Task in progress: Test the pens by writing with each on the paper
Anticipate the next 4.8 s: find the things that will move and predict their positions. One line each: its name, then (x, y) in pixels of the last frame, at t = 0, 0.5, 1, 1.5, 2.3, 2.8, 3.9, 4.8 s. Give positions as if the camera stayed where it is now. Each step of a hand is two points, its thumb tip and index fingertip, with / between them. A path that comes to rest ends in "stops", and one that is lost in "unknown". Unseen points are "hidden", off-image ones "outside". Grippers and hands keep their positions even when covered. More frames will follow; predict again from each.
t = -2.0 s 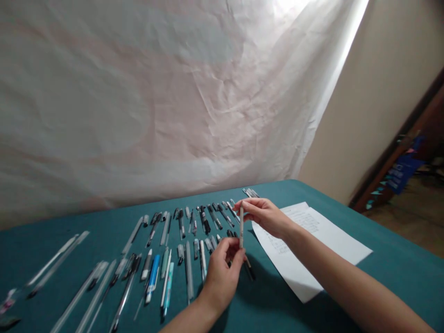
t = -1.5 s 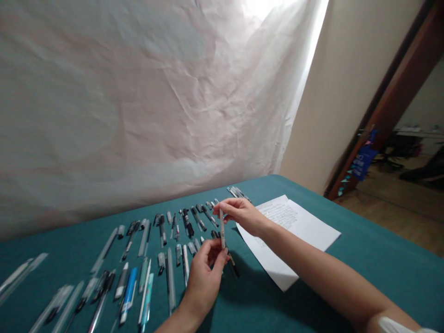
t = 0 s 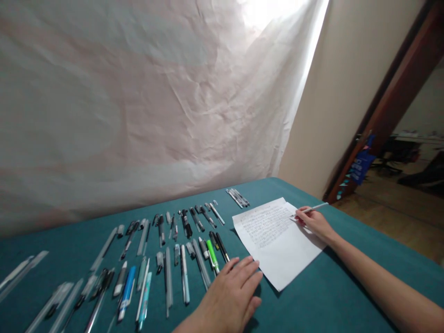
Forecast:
white pen: (311, 210) (314, 210) (314, 210) (314, 210) (309, 210) (222, 206) (200, 273) (210, 278)
clear pen cap: (215, 203) (215, 203) (215, 203) (215, 203) (215, 203) (212, 200) (188, 237) (190, 247)
left hand: (259, 302)/(267, 278) (272, 318)/(274, 280) (272, 319)/(275, 281) (273, 317)/(273, 281) (265, 315)/(266, 281) (247, 301)/(248, 280) (197, 238)/(197, 230) (196, 238)/(198, 240)
right hand: (297, 211)/(297, 214) (301, 213)/(304, 218) (301, 214)/(304, 218) (302, 214)/(305, 218) (294, 209)/(291, 213) (218, 209)/(212, 201) (208, 262)/(195, 246) (213, 261)/(206, 263)

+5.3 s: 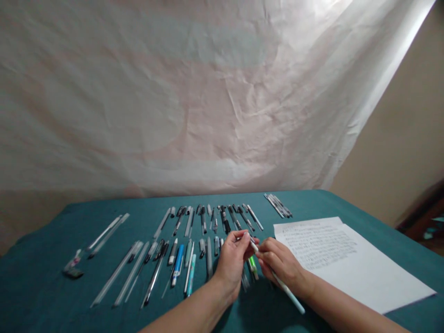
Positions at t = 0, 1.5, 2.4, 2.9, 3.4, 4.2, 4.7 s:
white pen: (277, 277) (281, 202) (288, 204) stops
clear pen cap: (248, 238) (275, 195) (279, 196) stops
black pen barrel: (265, 255) (265, 255) (266, 257) (267, 248) (264, 244) (266, 240) (267, 241)
black pen refill: (268, 262) (268, 262) (268, 262) (265, 255) (261, 246) (298, 200) (301, 198)
left hand: (248, 234)/(248, 234) (246, 238)/(245, 231) (245, 238)/(243, 231) (246, 238)/(245, 232) (258, 246)/(256, 237) (263, 253)/(267, 241) (264, 253)/(268, 242)
right hand: (261, 261)/(256, 262) (288, 208)/(289, 209) (263, 258)/(262, 247) (274, 257)/(266, 244) (259, 240)/(258, 240) (297, 203)/(296, 205) (296, 204)/(295, 204)

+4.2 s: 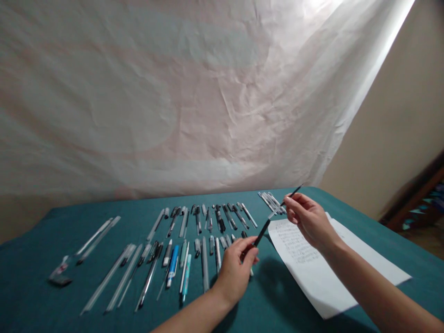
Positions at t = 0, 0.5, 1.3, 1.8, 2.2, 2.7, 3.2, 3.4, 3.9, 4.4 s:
black pen barrel: (259, 237) (261, 237) (246, 228) (247, 229) (249, 228) (256, 234) (257, 234) (258, 234) (256, 232) (255, 231)
gold pen tip: hidden hidden hidden (255, 247) (259, 227) (269, 209) (266, 217) (265, 220) (264, 216) (259, 214)
left hand: (257, 249)/(260, 237) (257, 250)/(262, 239) (248, 239)/(249, 232) (247, 239)/(247, 233) (249, 240)/(249, 234) (254, 246)/(255, 241) (256, 246)/(257, 242) (255, 247)/(258, 243) (255, 245)/(256, 241) (253, 244)/(254, 239)
right hand: (288, 200)/(287, 202) (287, 201)/(286, 201) (258, 229)/(255, 230) (255, 248)/(256, 250) (266, 231)/(259, 232) (275, 212)/(269, 209) (269, 220)/(262, 217) (267, 221)/(266, 223) (268, 220)/(257, 216) (268, 220)/(256, 213)

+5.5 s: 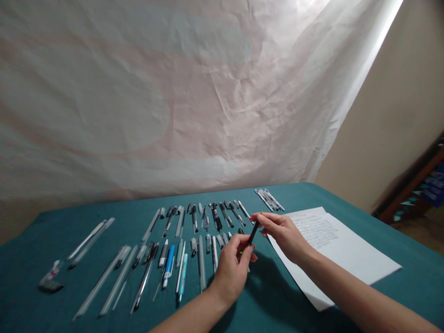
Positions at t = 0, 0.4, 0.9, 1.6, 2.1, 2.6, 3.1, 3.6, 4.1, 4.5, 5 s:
black pen barrel: (253, 234) (256, 232) (333, 212) (368, 223) (371, 230) (374, 231) (372, 232) (371, 232) (374, 233) (276, 251) (248, 243)
gold pen tip: (257, 219) (260, 212) (313, 214) (336, 225) (342, 236) (344, 239) (344, 240) (344, 241) (339, 231) hidden hidden
white paper with handwriting: (325, 252) (325, 252) (325, 252) (325, 255) (320, 259) (330, 268) stops
left hand: (253, 246)/(256, 242) (259, 244)/(258, 239) (307, 308)/(311, 303) (318, 316)/(313, 320) (307, 306)/(304, 279) (305, 306)/(305, 286) (305, 306)/(305, 286) (305, 306)/(304, 285) (305, 312)/(297, 297) (265, 271)/(266, 267) (239, 255)/(248, 247)
right hand: (259, 218)/(252, 220) (263, 231)/(253, 223) (316, 216)/(310, 216) (342, 225)/(342, 225) (346, 231)/(350, 237) (349, 234)/(353, 239) (348, 234)/(352, 239) (349, 236)/(352, 240) (343, 231)/(342, 234) (260, 237)/(255, 232) (248, 244)/(241, 232)

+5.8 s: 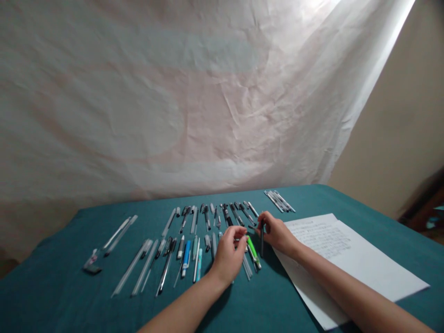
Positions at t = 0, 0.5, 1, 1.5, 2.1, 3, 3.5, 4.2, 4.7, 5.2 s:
black pen barrel: (262, 238) (280, 240) (278, 235) (277, 241) (249, 222) (287, 200) (283, 195) (286, 202) stops
black pen cap: (244, 233) (242, 229) (241, 231) (245, 233) (229, 222) (279, 193) stops
frosted white pen barrel: (254, 211) (254, 211) (254, 211) (254, 211) (254, 211) (254, 211) (254, 211) (257, 209) (255, 201) (244, 216)
thin dark pen refill: hidden hidden hidden hidden hidden hidden hidden (254, 211) (251, 205) (238, 213)
left hand: (246, 237)/(247, 232) (240, 227)/(241, 226) (238, 227)/(239, 225) (242, 230)/(247, 228) (227, 219)/(229, 219) (240, 232)/(241, 228) (240, 233)/(242, 229) (242, 236)/(245, 234) (243, 234)/(242, 227) (242, 233)/(242, 225)
right hand: (258, 232)/(259, 224) (257, 232)/(251, 226) (259, 233)/(258, 235) (256, 240)/(255, 238) (261, 224)/(260, 227) (293, 202)/(295, 206) (283, 198)/(283, 200) (259, 216)/(258, 213) (251, 206)/(249, 207) (237, 220)/(238, 221)

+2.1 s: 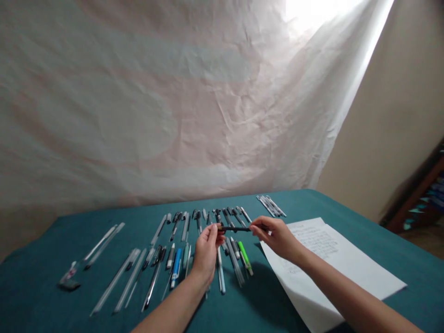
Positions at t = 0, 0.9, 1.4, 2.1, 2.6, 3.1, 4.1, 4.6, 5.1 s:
black pen barrel: (241, 228) (279, 205) (274, 201) (277, 207) stops
black pen cap: (222, 228) (271, 198) stops
frosted white pen barrel: (246, 216) (246, 216) (246, 216) (248, 214) (245, 207) (232, 222) (241, 228) (232, 225) (233, 225)
thin dark pen refill: hidden hidden hidden (247, 217) (243, 210) (231, 220) (250, 195) hidden hidden
left hand: (219, 226)/(222, 226) (232, 239)/(233, 234) (233, 240)/(234, 236) (234, 243)/(237, 240) (235, 241)/(234, 233) (234, 240)/(234, 232) (240, 245)/(242, 239) (235, 242)/(236, 238) (235, 242)/(237, 238)
right hand: (253, 230)/(252, 233) (284, 208)/(286, 211) (275, 204)/(275, 206) (251, 222)/(251, 218) (244, 212)/(242, 212) (229, 227)/(230, 228) (249, 202)/(247, 205) (248, 215)/(240, 212) (247, 218)/(238, 213)

